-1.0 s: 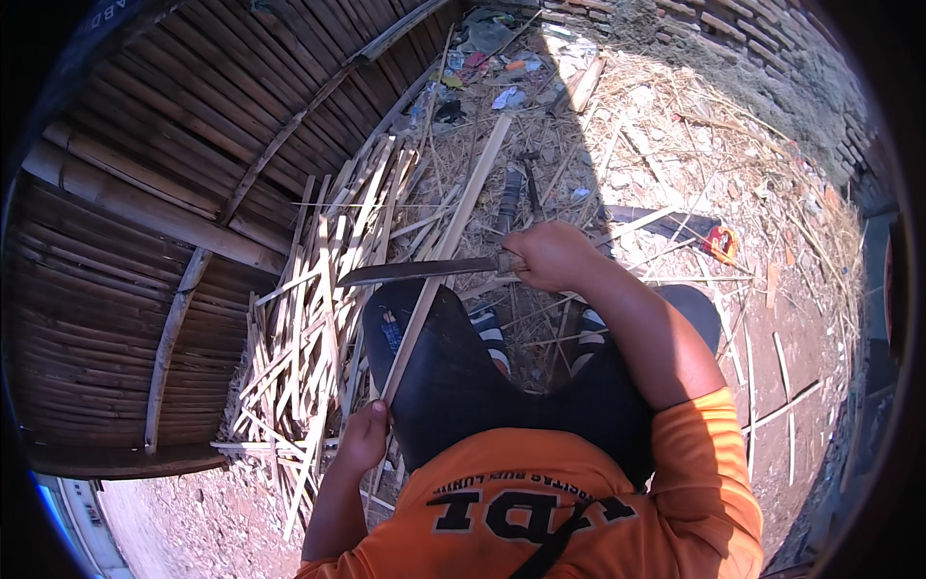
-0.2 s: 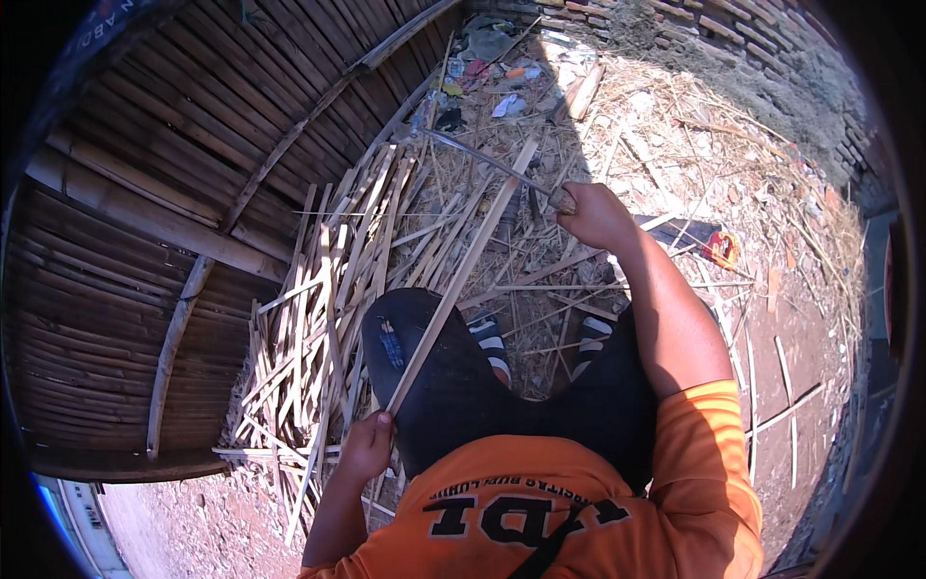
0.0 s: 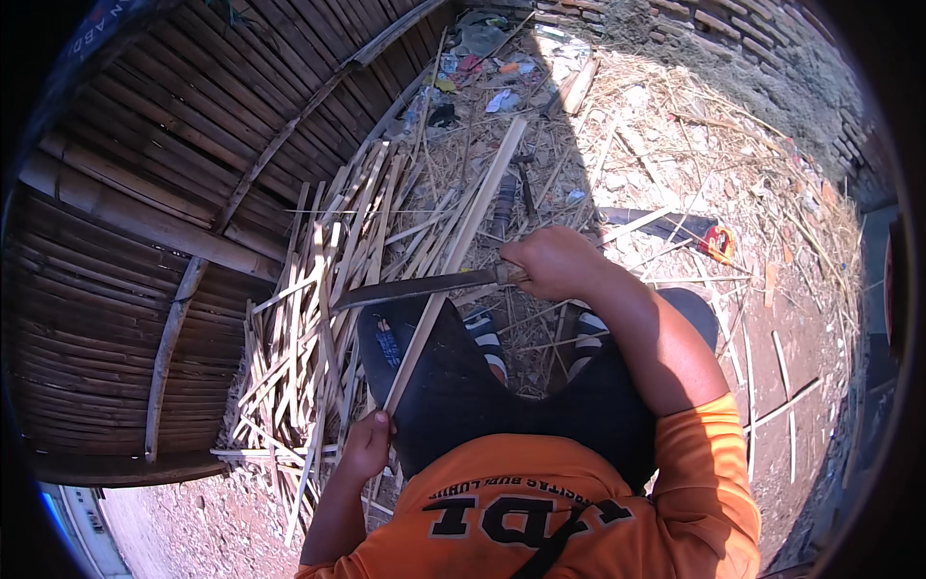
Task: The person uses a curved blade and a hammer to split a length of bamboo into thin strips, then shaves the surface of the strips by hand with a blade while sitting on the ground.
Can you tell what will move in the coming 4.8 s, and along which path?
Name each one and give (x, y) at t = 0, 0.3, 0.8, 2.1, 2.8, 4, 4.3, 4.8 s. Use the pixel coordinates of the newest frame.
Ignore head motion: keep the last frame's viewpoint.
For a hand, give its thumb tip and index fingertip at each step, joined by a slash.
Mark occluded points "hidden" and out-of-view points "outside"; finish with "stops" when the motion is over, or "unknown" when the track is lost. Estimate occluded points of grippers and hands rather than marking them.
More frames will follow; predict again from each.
curved machete: (446, 282) (491, 162) (506, 154) (463, 218) (467, 192) (443, 291) (457, 206) (462, 201)
right hand: (523, 283)/(518, 259) (557, 217)/(562, 201) (558, 211)/(563, 193) (539, 251)/(541, 230) (533, 245)/(538, 224) (522, 291)/(513, 271) (528, 247)/(529, 219) (533, 243)/(536, 226)

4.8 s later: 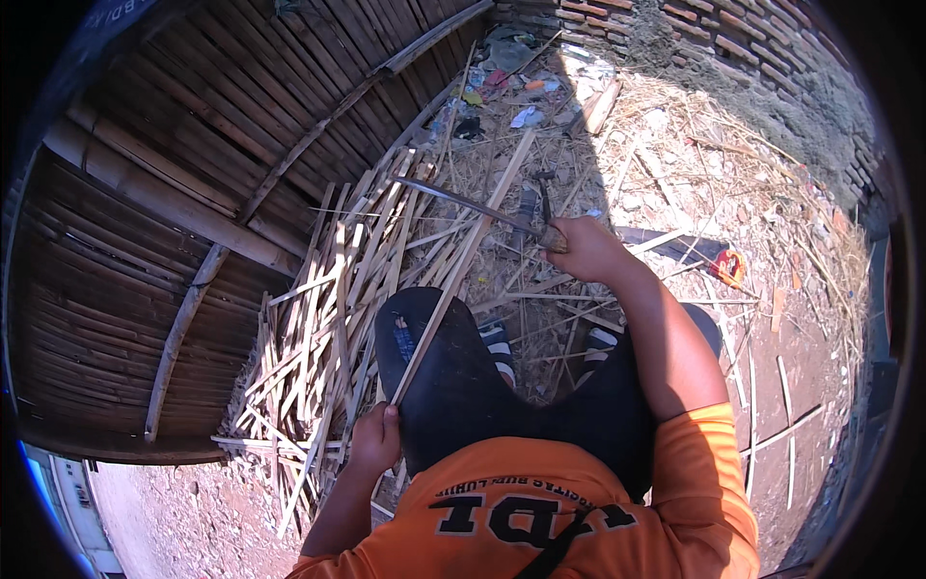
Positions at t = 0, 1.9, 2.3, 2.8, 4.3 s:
curved machete: (485, 210) (496, 193) (477, 218) (488, 204) (571, 117)
long bamboo strip: (462, 268) (444, 285) (442, 291) (446, 295) (504, 270)
left hand: (392, 406)/(392, 419) (381, 422)/(388, 440) (379, 425)/(386, 446) (372, 426)/(378, 448) (396, 432)/(387, 426)
right hand: (550, 254)/(553, 238) (563, 241)/(563, 228) (553, 255)/(548, 236) (560, 246)/(559, 229) (540, 205)/(543, 206)

